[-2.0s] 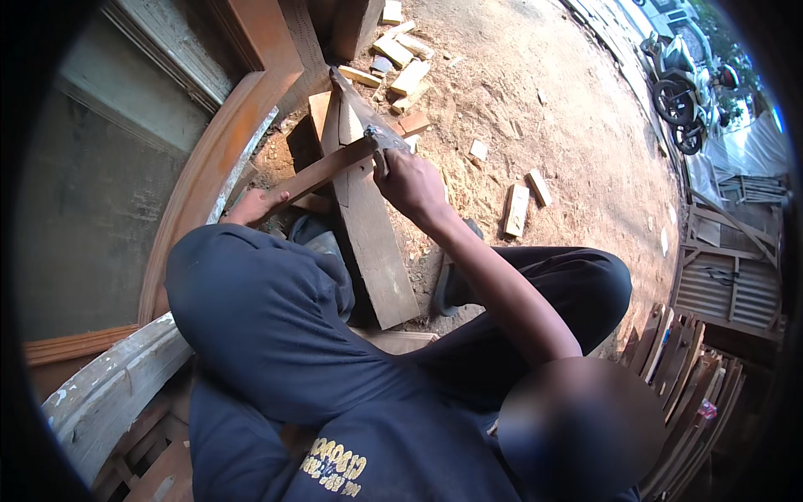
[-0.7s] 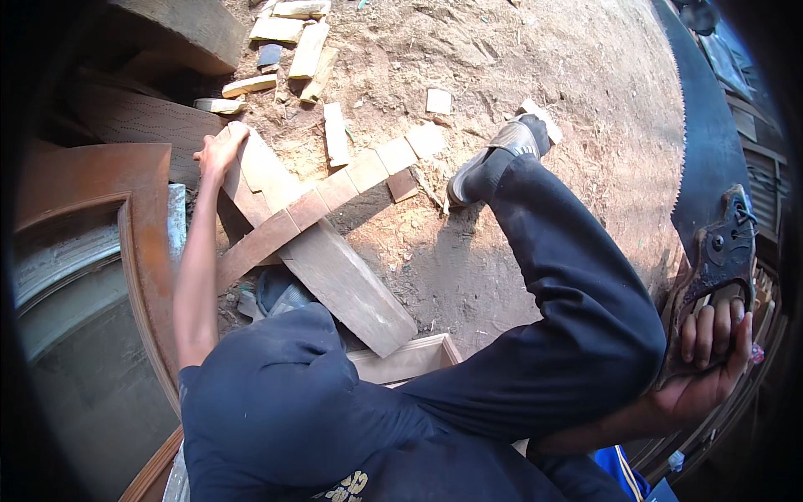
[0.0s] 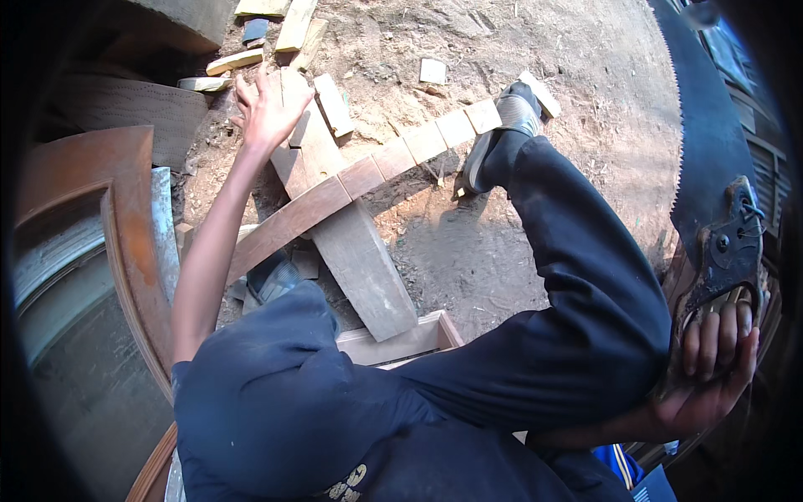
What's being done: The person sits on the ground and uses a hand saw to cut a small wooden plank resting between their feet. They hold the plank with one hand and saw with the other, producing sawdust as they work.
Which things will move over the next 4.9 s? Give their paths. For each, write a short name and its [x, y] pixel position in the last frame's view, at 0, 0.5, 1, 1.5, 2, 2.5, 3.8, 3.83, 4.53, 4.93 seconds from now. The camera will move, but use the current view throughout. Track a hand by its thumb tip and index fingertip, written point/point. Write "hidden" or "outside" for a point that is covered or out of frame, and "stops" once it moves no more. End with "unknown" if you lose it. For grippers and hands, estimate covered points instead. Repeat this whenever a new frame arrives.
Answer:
hand saw: [715, 188] [722, 206] [735, 234] [723, 243] [726, 247] [717, 237] [713, 247] [714, 245] [722, 266] [718, 291]
curved wooden plank with saw cuts: [351, 183] [351, 183] [351, 183] [351, 183] [351, 183] [351, 183] [458, 173] [453, 179] [372, 141] [393, 186]
wide flat wooden board: [341, 226] [341, 226] [338, 205] [341, 210] [363, 219] [390, 218] stops
left hand: [309, 95]/[262, 64] [373, 239]/[315, 226] [370, 211]/[296, 230] [367, 218]/[296, 229] [391, 235]/[330, 232] [479, 239]/[456, 219] [435, 220]/[431, 165] [432, 217]/[426, 164] [292, 146]/[303, 122] [309, 228]/[316, 184]
right hand: [753, 332]/[743, 336] [744, 312]/[729, 319] [740, 295]/[719, 317] [732, 310]/[718, 325] [737, 320]/[721, 331] [732, 303]/[716, 316] [722, 337]/[712, 333] [722, 335]/[711, 334] [725, 323]/[711, 333] [727, 320]/[709, 333]

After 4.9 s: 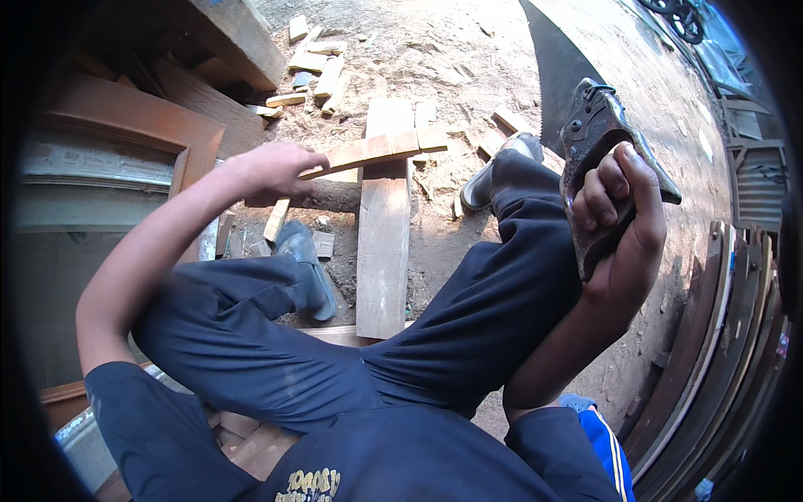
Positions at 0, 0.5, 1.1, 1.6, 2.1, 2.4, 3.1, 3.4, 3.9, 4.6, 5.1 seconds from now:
hand saw: [581, 113] [550, 105] [523, 142] [542, 165] [553, 169] [554, 165] [557, 181] [554, 172] [546, 162] [570, 170] [526, 142]
curved wooden plank with saw cuts: [358, 153] [343, 156] [354, 154] [385, 140] [391, 147] stops
wide flat wooden board: [385, 213] [385, 213] [385, 213] [385, 213] [385, 213] [385, 213] [394, 282] [387, 199] [385, 204] [360, 199] [364, 207]
left hand: [308, 190]/[319, 166] [255, 200]/[254, 166] [296, 202]/[289, 171] [336, 181]/[322, 159] [417, 189]/[416, 191] [415, 185]/[413, 186] [418, 185]/[419, 186] [342, 240]/[339, 239] [411, 122]/[395, 99] [376, 133]/[362, 115] [377, 131]/[367, 122]
right hand: [628, 141]/[625, 172] [605, 171]/[603, 213] [570, 202]/[567, 235] [585, 215]/[580, 253] [588, 216]/[585, 250] [588, 216]/[585, 250] [582, 213]/[578, 234] [584, 217]/[580, 239] [569, 223]/[565, 238] [581, 223]/[577, 247] [556, 200]/[554, 222]

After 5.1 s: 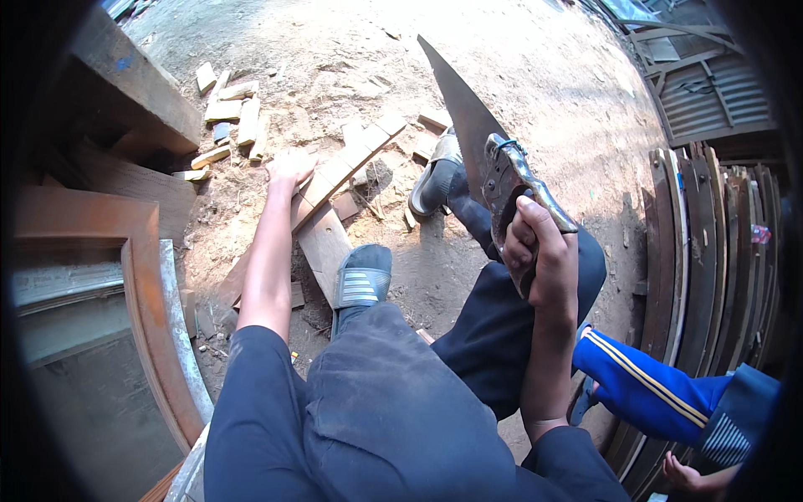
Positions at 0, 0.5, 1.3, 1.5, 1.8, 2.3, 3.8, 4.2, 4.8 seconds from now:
hand saw: [487, 151] [481, 154] [538, 164] [535, 169] [537, 171] [451, 178] [388, 236] [385, 229] [376, 228]
curved wooden plank with saw cuts: [320, 186] [320, 186] [320, 186] [320, 186] [312, 204] [323, 212] [329, 200] [335, 195] [336, 196]
left hand: [319, 163]/[306, 155] [333, 258]/[289, 257] [343, 268]/[303, 260] [343, 280]/[313, 272] [298, 260]/[283, 244] [278, 266]/[267, 230] [275, 246]/[269, 213] stops
right hand: [526, 198]/[529, 219] [522, 197]/[530, 220] [552, 200]/[557, 220] [553, 200]/[558, 219] [568, 208]/[572, 229] [519, 237]/[524, 252] [428, 290]/[437, 303] [417, 289]/[422, 300] [403, 284]/[410, 295]

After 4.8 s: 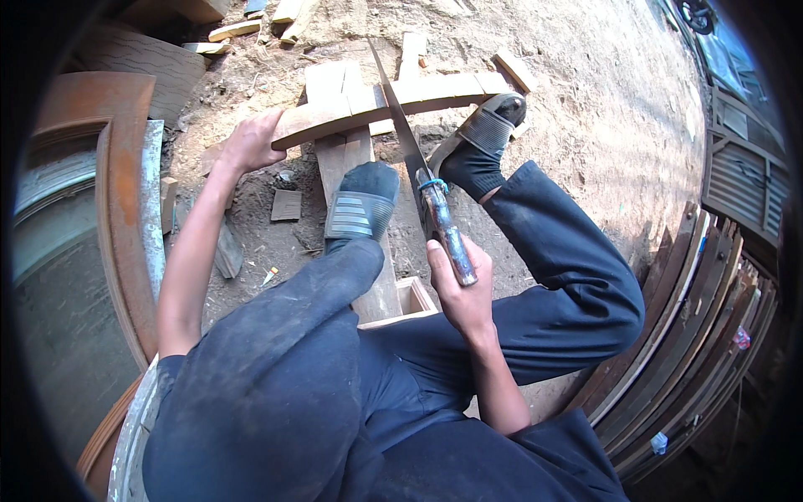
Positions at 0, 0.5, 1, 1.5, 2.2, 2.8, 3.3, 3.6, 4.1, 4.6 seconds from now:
hand saw: [418, 169] [412, 148] [411, 151] [412, 160] [402, 145] [410, 167] [418, 181] [420, 179] [429, 185] [428, 200]
curved wooden plank with saw cuts: [364, 104] [365, 100] [365, 100] [364, 100] [364, 124] [365, 126] [369, 140] [370, 134] stops
left hand: [281, 151]/[281, 109] [276, 143]/[279, 101] [280, 145]/[279, 106] [279, 141]/[280, 105] [269, 162]/[274, 123] [277, 169]/[279, 132] [284, 190]/[284, 150] [281, 181]/[284, 144] [279, 171]/[283, 138] [280, 173]/[282, 141]
right hand: [430, 248]/[433, 261] [421, 225]/[422, 241] [421, 228]/[424, 244] [419, 239]/[422, 251] [415, 218]/[418, 235] [417, 243]/[420, 257] [429, 259]/[434, 273] [433, 258]/[437, 272] [438, 261]/[442, 277] [441, 276]/[445, 291]

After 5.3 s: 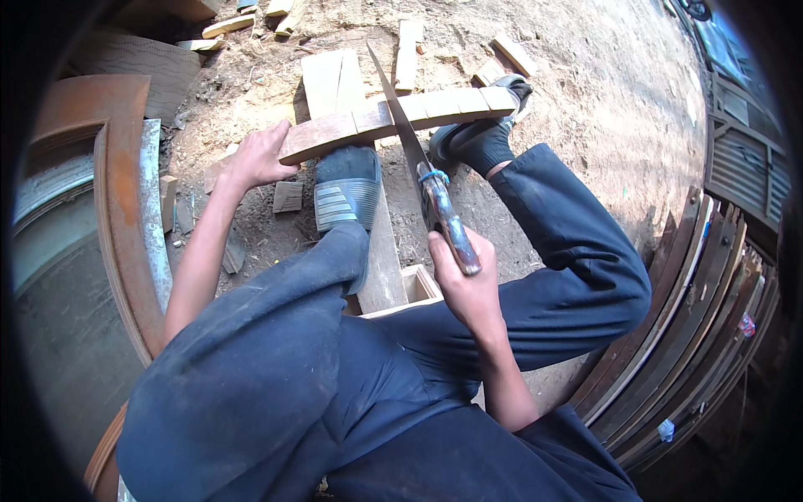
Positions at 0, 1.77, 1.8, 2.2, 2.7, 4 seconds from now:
hand saw: [420, 163] [401, 156] [408, 153] [414, 148] [412, 154] [416, 160]
curved wooden plank with saw cuts: [370, 120] [387, 134] [387, 134] [356, 120] stops
right hand: [433, 239]/[439, 256] [399, 221]/[406, 235] [402, 220]/[409, 234] [418, 212]/[420, 225] [421, 218]/[427, 237] [424, 223]/[428, 240]

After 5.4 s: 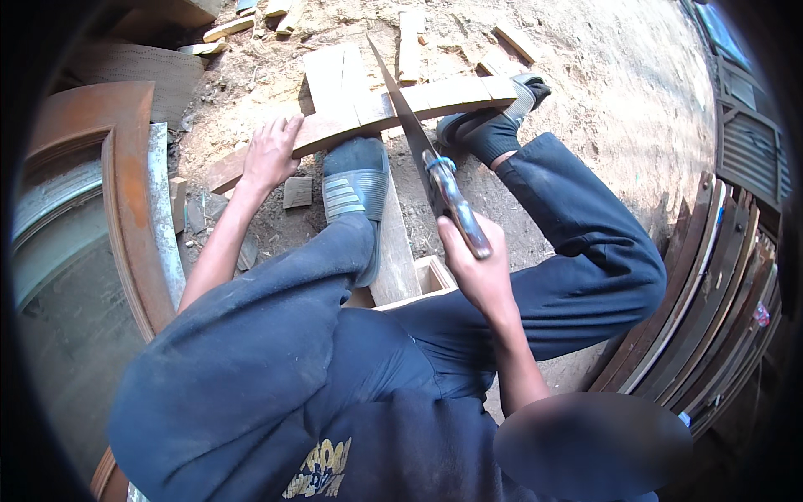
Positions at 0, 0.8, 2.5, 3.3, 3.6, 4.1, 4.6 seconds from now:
hand saw: [428, 153] [427, 150] [431, 165] [435, 159] [431, 155] [431, 151] [437, 132]
curved wooden plank with saw cuts: [364, 114] [363, 112] [363, 114] [343, 151] [343, 151] [364, 111] [373, 99]
left hand: [284, 150]/[296, 115] [289, 155]/[299, 116] [278, 174]/[255, 138] outside [530, 35]/outside [262, 183]/[241, 117] [295, 148]/[271, 110]
right hand: [441, 219]/[447, 236] [440, 220]/[447, 236] [449, 235]/[454, 249] [448, 223]/[453, 237] [447, 222]/[452, 237] [444, 216]/[450, 232] [445, 193]/[448, 210]

